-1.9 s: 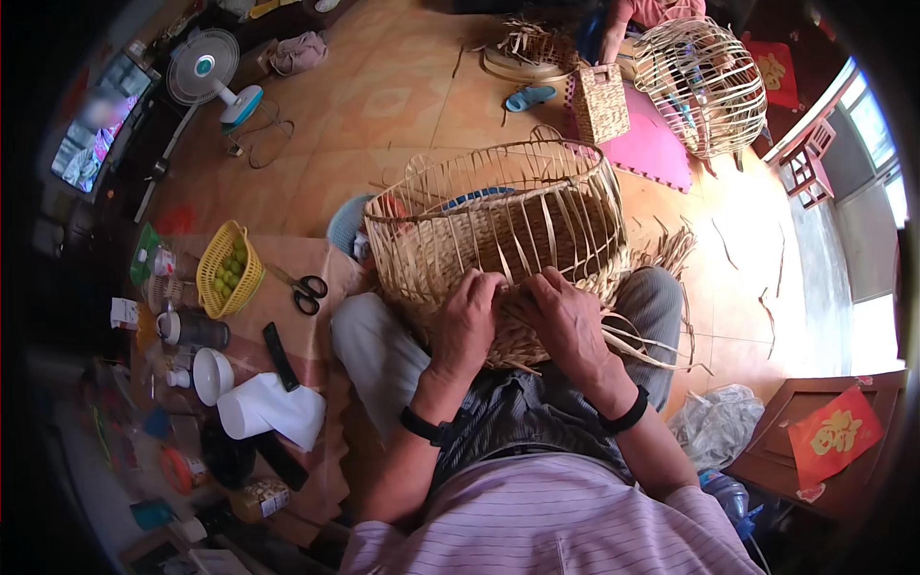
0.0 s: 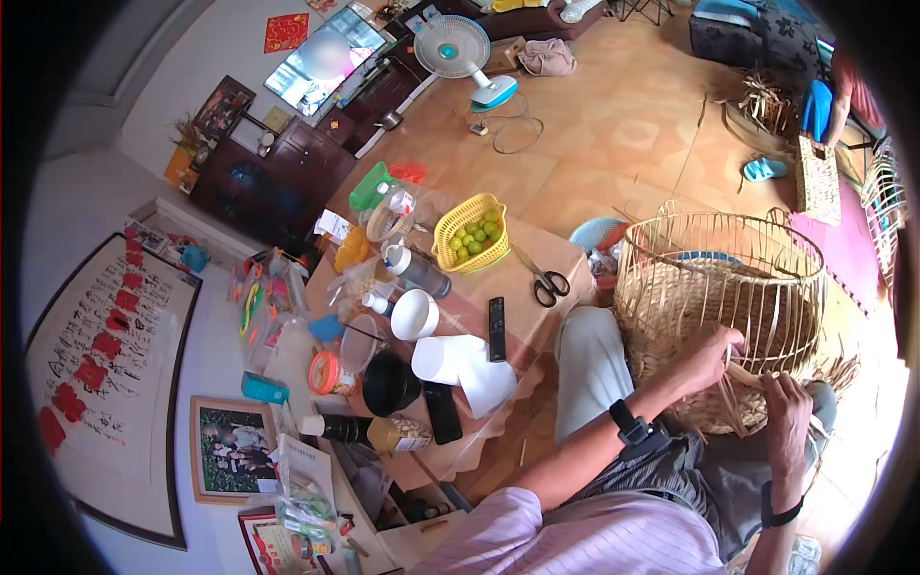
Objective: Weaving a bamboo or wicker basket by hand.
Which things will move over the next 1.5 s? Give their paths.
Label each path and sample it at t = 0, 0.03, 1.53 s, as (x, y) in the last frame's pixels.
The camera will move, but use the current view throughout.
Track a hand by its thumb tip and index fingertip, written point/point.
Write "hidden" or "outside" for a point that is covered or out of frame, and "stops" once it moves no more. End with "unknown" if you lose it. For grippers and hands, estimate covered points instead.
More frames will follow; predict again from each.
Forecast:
right hand: (769, 394)/(770, 384) (768, 395)/(769, 385) (720, 418)/(722, 408)

